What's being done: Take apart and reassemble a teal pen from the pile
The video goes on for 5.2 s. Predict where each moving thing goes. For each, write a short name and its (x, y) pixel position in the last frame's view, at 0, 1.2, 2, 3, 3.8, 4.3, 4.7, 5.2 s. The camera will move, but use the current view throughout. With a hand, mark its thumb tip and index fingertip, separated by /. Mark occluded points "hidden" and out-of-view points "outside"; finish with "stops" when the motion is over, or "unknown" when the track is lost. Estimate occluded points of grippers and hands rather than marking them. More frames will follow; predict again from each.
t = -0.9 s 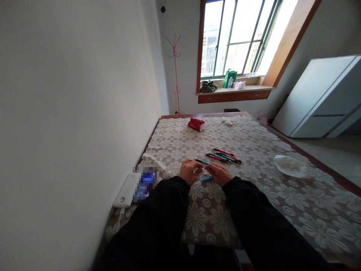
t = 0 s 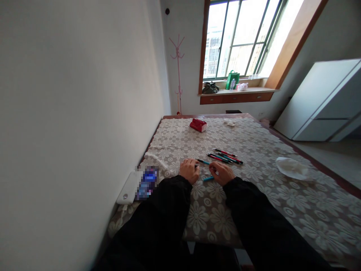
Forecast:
thin white pen refill: (205, 166) (206, 168) (206, 168) (206, 169) (200, 166) stops
left hand: (198, 167)/(200, 164) (203, 171)/(207, 169) (204, 170)/(207, 168) (202, 170)/(206, 169) (197, 168)/(201, 167) (196, 168)/(200, 167) stops
right hand: (211, 169)/(209, 169) (210, 169)/(208, 170) (207, 170)/(209, 170) (208, 170)/(208, 171) (208, 173)/(208, 174) (203, 178)/(204, 173) (205, 177)/(205, 177) (207, 175)/(206, 172)

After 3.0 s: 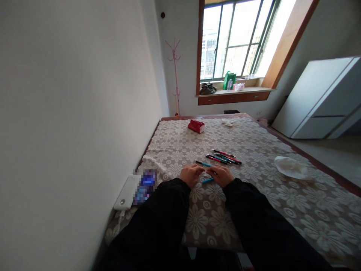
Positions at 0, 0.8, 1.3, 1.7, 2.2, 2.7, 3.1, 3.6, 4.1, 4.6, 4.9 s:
teal pen barrel: (208, 181) (208, 181) (209, 179) (209, 178) (209, 174) (210, 171) (209, 171) (208, 175) (207, 176) (208, 174) (210, 173)
thin white pen refill: (205, 170) (199, 168) (198, 169) (198, 168) (196, 166) (202, 169) (203, 170) (203, 173) stops
left hand: (200, 172)/(205, 171) (196, 169)/(199, 168) (195, 170)/(198, 168) (194, 169)/(198, 168) (192, 168)/(196, 167) (203, 173)/(203, 172) (204, 173)/(204, 173) (202, 175)/(203, 174) (199, 173)/(201, 172) (202, 176)/(202, 175) (204, 174)/(205, 172)
right hand: (207, 171)/(206, 172) (206, 174)/(206, 176) (202, 180)/(203, 175) (204, 179)/(203, 179) (205, 176)/(205, 173) (206, 171)/(206, 172) (206, 172)/(205, 171) (202, 182)/(206, 178) (203, 179)/(205, 179) (206, 176)/(206, 177) (206, 172)/(205, 173)

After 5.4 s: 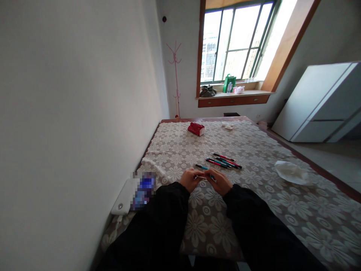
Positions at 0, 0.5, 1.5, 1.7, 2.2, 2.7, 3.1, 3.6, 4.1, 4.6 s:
left hand: (205, 178)/(207, 176) (204, 175)/(204, 175) (204, 177)/(203, 174) (204, 175)/(202, 172) (197, 173)/(201, 173) (199, 175)/(202, 174) (203, 177)/(205, 174) (204, 177)/(204, 175) (207, 174)/(204, 171) (206, 172)/(204, 171)

